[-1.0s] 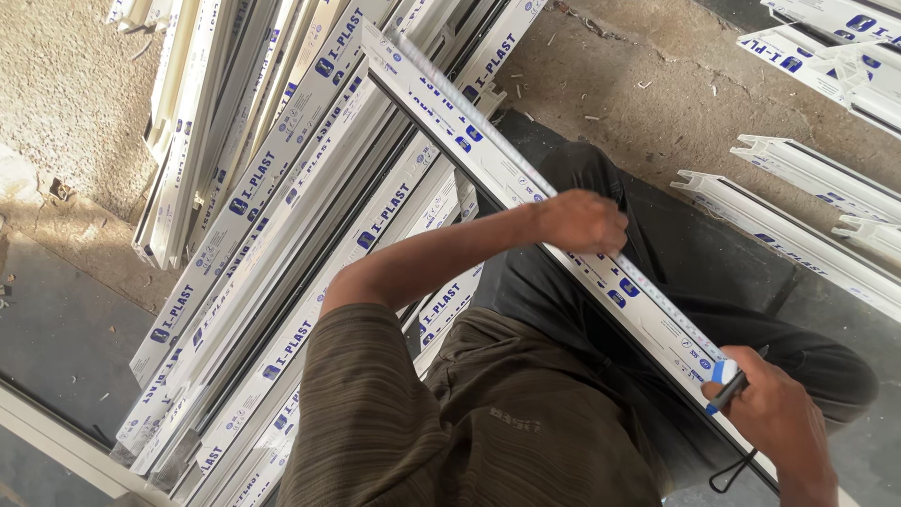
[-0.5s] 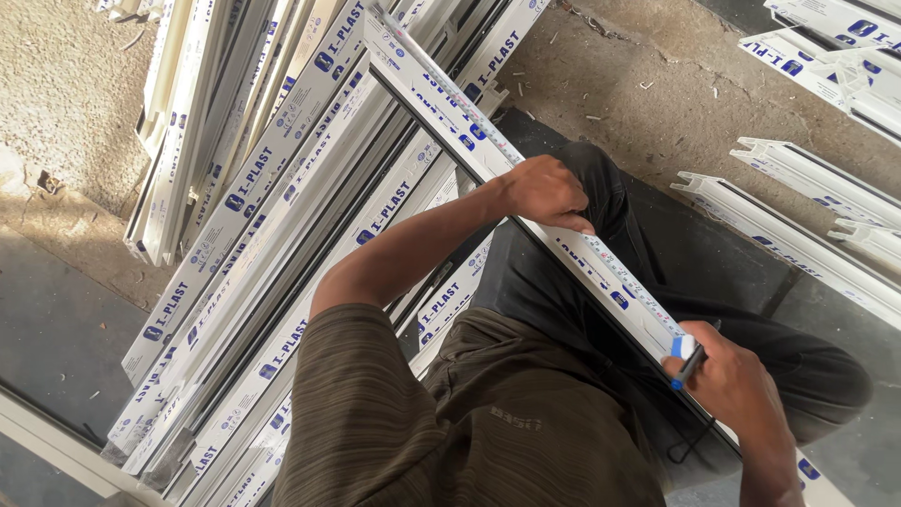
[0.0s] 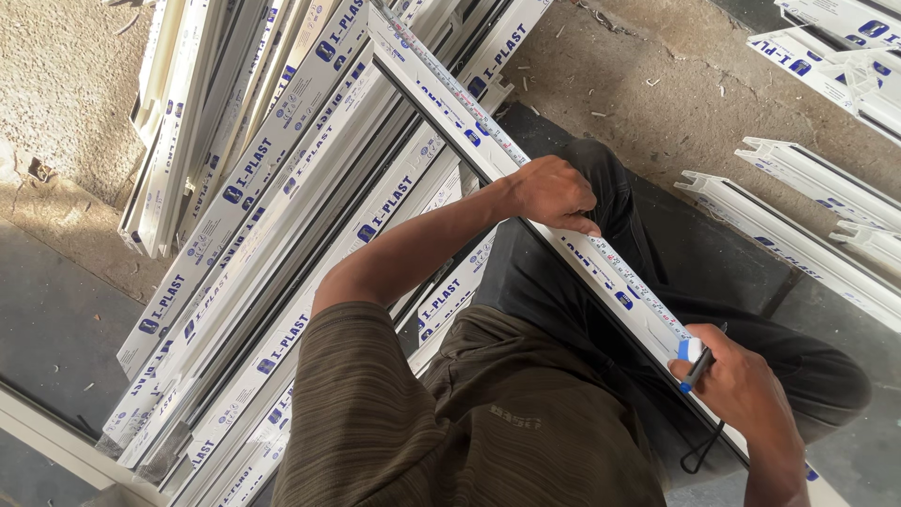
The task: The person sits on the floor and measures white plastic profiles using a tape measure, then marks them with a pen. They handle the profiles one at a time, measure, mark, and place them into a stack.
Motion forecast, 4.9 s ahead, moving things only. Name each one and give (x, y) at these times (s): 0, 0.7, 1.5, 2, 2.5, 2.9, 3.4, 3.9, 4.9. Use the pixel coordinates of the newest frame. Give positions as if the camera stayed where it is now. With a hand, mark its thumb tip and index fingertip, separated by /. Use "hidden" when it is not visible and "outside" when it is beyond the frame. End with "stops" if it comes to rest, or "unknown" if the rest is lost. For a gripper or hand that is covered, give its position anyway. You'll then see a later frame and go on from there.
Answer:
white plastic profile: (601, 276) (601, 275) (600, 271) (556, 240) (569, 255) (590, 279) (590, 270) stops
blue and white tape measure: (691, 353) (769, 432) (769, 449) (733, 415) outside outside outside outside outside
black pen with blue tip: (700, 365) (780, 452) (775, 469) (741, 426) outside outside outside stops
left hand: (596, 236)/(562, 212) (590, 239)/(566, 208) (614, 314)/(635, 270) (566, 282)/(580, 232) (609, 289)/(606, 263) (629, 302)/(613, 282) (627, 296)/(609, 277) stops
right hand: (674, 363)/(688, 333) (746, 443)/(764, 410) (754, 463)/(771, 431) (715, 426)/(736, 389) outside/(806, 496) outside outside outside outside

